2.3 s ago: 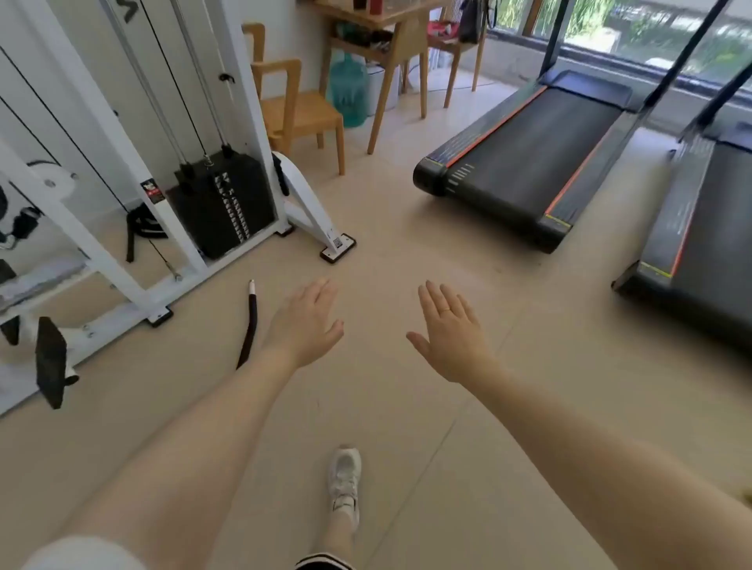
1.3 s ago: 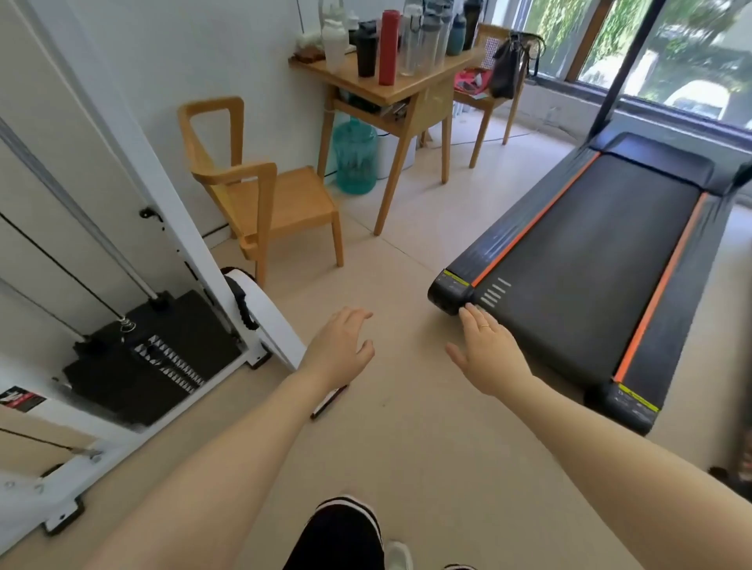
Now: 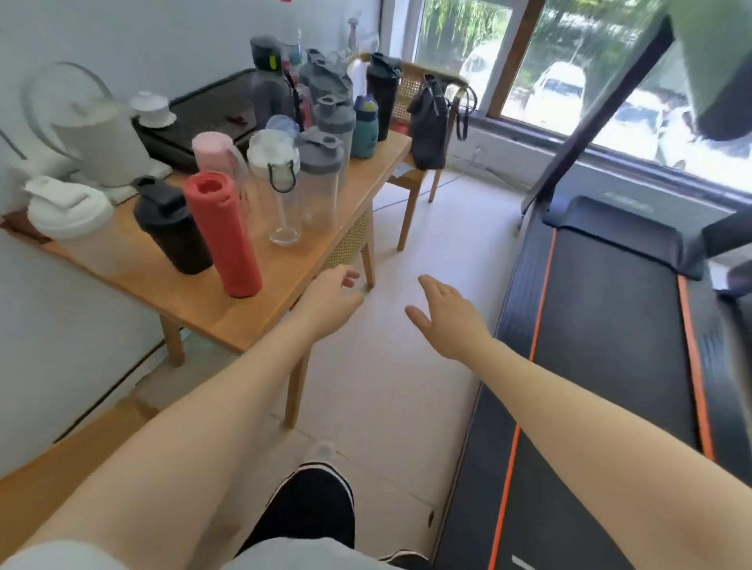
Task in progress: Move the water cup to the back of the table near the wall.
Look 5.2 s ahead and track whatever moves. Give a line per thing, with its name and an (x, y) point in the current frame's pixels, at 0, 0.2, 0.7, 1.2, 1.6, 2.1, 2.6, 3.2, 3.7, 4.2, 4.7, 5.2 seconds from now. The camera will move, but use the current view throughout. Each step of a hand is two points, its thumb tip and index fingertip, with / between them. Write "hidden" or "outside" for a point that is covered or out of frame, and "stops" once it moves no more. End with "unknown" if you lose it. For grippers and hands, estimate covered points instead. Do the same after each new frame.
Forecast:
smoky dark bottle with strap: (270, 88) (270, 88) (270, 88) (270, 88) (270, 88) (270, 88) (270, 88) (284, 99) (249, 0) (122, 43) (119, 152) (117, 153)
opaque grey shaker bottle: (328, 87) (328, 87) (328, 87) (328, 87) (328, 87) (342, 97) (349, 99) (349, 99) (349, 99) (349, 99) hidden hidden
left hand: (359, 289)/(359, 270) (393, 207)/(393, 200) (422, 116)/(423, 109) (387, 43)/(379, 29) (356, 68)/(328, 47) (354, 120)/(326, 98) (326, 106)/(308, 64) (285, 56)/(253, 33) outside outside (125, 126)/(76, 95) (111, 124)/(58, 85)
right hand: (409, 304)/(422, 273) (422, 250)/(431, 220) (427, 130)/(430, 137) (381, 33)/(379, 43) (349, 54)/(322, 32) (352, 84)/(316, 62) (333, 71)/(310, 51) (339, 42)/(320, 38) (288, 10)/(274, 13) (207, 64)/(192, 71) (228, 174)/(157, 174) (230, 184)/(173, 176)

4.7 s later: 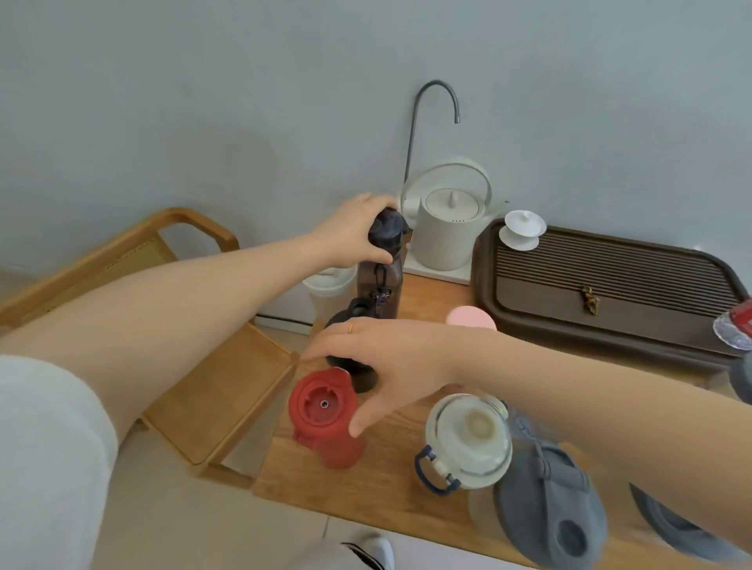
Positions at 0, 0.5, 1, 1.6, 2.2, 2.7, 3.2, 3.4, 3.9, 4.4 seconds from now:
smoky dark bottle with strap: (382, 264) (377, 265) (384, 248) (364, 222) (357, 211) (354, 212) (350, 206) stops
red thermos: (327, 417) (337, 414) (483, 196) (411, 235) (384, 228) stops
short black shaker cup: (353, 335) (353, 335) (353, 335) (353, 335) (353, 335) (353, 335) (353, 335) (353, 335) (345, 350) (368, 301)
left hand: (392, 259)/(394, 210) (381, 251)/(388, 197) (394, 212)/(392, 165) (369, 197)/(373, 156) (359, 195)/(362, 158) (359, 201)/(356, 165) (343, 219)/(322, 179) (327, 282)/(327, 230) (332, 297)/(326, 229) (326, 295)/(329, 233)
right hand: (340, 416)/(298, 343) (341, 419)/(319, 351) (490, 114)/(511, 87) (399, 217)/(419, 194) (380, 218)/(395, 190) (371, 221)/(398, 192) (365, 229)/(400, 175) (345, 324)/(352, 285) (332, 375)/(335, 310) (370, 318)/(354, 254)

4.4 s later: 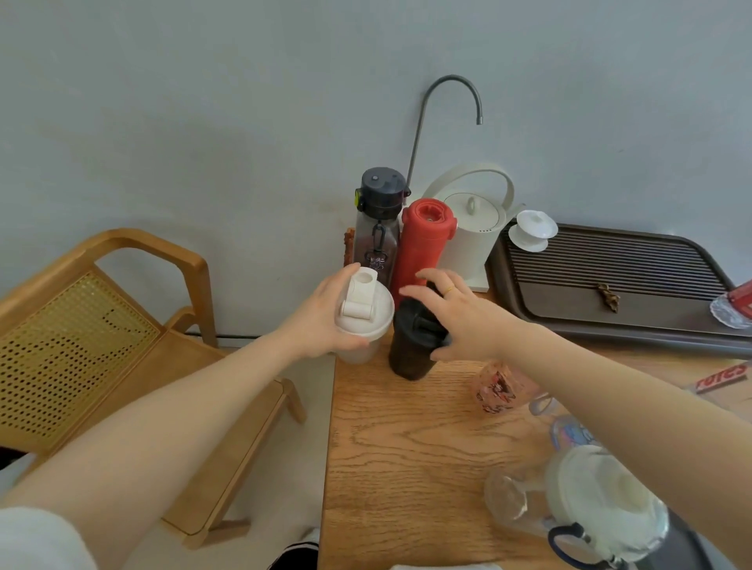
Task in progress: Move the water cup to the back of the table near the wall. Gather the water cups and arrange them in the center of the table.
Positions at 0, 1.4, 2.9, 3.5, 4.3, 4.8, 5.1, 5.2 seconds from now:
short black shaker cup: (417, 335) (456, 321) stops
clear shaker with grey lid: outside outside outside outside (565, 234) (493, 265) (499, 266) (500, 265)
opaque grey shaker bottle: hidden outside outside outside (692, 224) (631, 229) (618, 234) (619, 236)
left hand: (375, 338)/(366, 262) (586, 343)/(601, 292) outside outside (605, 250)/(591, 135) (523, 277)/(500, 208) (516, 278)/(493, 202) (499, 290)/(498, 211)
right hand: (429, 358)/(399, 284) (610, 316)/(600, 280) outside outside (601, 209)/(648, 155) (572, 240)/(595, 186) (561, 250)/(580, 194) (563, 258)/(580, 197)

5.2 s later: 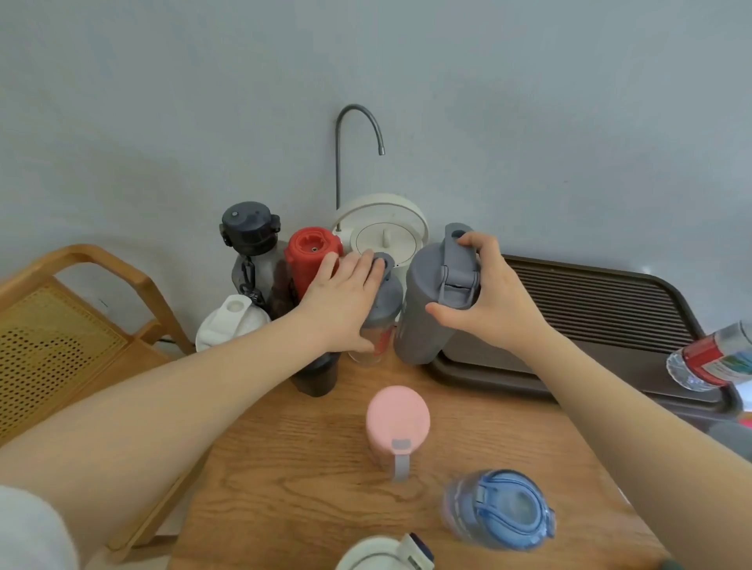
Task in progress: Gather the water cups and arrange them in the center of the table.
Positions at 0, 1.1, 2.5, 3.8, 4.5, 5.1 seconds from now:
clear shaker with grey lid: (377, 308) (362, 281) (393, 281) (382, 350) (390, 346) (387, 345)
opaque grey shaker bottle: (435, 296) (369, 359) (365, 349) (388, 270) (379, 272) (386, 270)
left hand: (378, 334)/(380, 249) (356, 367)/(371, 297) (366, 381)/(368, 305) (359, 300)/(372, 245) (391, 381)/(414, 335) (394, 377)/(413, 339)
right hand: (425, 307)/(453, 240) (361, 387)/(386, 311) (381, 300)/(390, 255) (368, 365)/(399, 282) (362, 262)/(401, 237) (381, 261)/(419, 247)

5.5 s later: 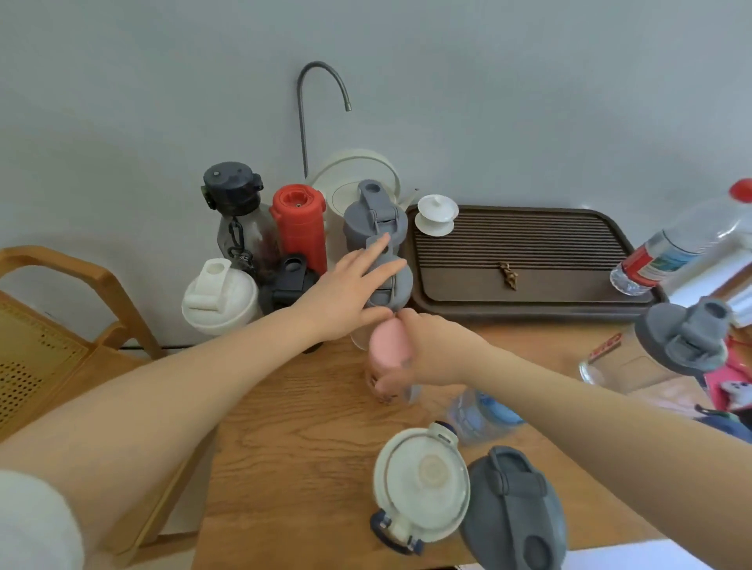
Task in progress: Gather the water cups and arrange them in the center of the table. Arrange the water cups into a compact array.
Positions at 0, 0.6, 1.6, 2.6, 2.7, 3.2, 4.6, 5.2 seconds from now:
white-lidded shaker cup: (221, 300) (221, 300) (230, 320) (226, 430) stops
short black shaker cup: (291, 288) (301, 308) (289, 321) (312, 457) stops
pink cup with grey strap: (391, 358) (434, 342) stops
clear bottle with cream lid and navy loop: (419, 485) (419, 485) (419, 485) (419, 485) (419, 485) (415, 470) (227, 305) (239, 295)
clear shaker with grey lid: (511, 511) (511, 511) (511, 511) (511, 511) (511, 511) (486, 490) (302, 306) (289, 314)
left hand: (393, 311)/(405, 255) (303, 329)/(302, 286) (241, 337)/(229, 263) (326, 526)/(303, 402) outside/(370, 428) (455, 556)/(419, 436) (218, 311)/(199, 242) (235, 309)/(203, 246)
right hand: (374, 384)/(393, 325) (425, 357)/(460, 323) (262, 331)/(290, 280) (418, 536)/(437, 469) (482, 519)/(523, 462) outside/(534, 489) (257, 323)/(306, 262) (268, 327)/(301, 254)

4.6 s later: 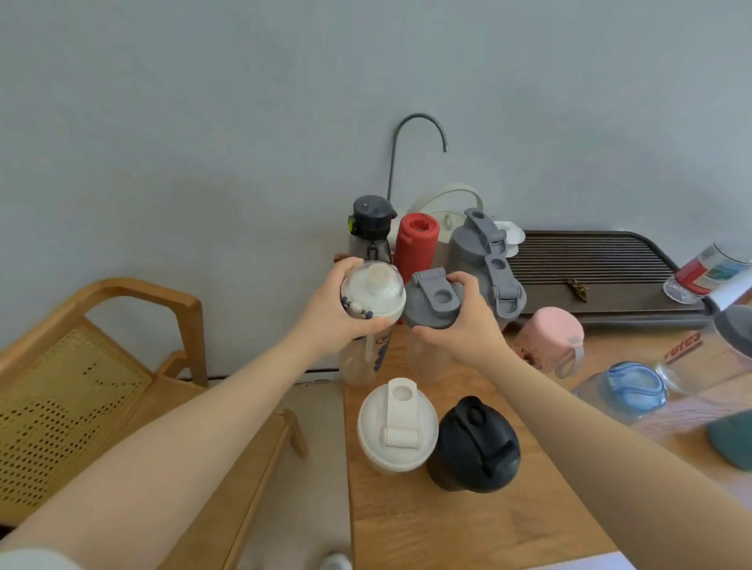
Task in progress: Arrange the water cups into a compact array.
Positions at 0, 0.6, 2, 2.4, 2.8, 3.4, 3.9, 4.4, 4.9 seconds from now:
clear shaker with grey lid: (501, 294) (501, 294) (501, 294) (501, 294) (483, 313) (492, 306) (491, 311) (486, 314) (486, 318)
opaque grey shaker bottle: (475, 242) (475, 242) (475, 242) (475, 242) (475, 242) (471, 244) (485, 243) (485, 243) (492, 250)
clear bottle with cream lid and navy loop: (369, 317) (372, 309) (382, 312) (379, 307) (359, 286) stops
left hand: (393, 318)/(367, 261) (394, 318)/(358, 266) (396, 323)/(383, 260) (391, 320)/(380, 256) (436, 317)/(436, 261) (438, 317)/(443, 262) (448, 332)/(450, 262) (447, 327)/(446, 265) (479, 260)/(508, 211)
right hand: (412, 330)/(445, 277) (419, 334)/(441, 270) (428, 324)/(433, 262) (480, 279)/(511, 248) (485, 311)/(507, 288) (467, 233)/(487, 233) (471, 281)/(493, 235) (475, 320)/(509, 259) (474, 314)/(507, 264)

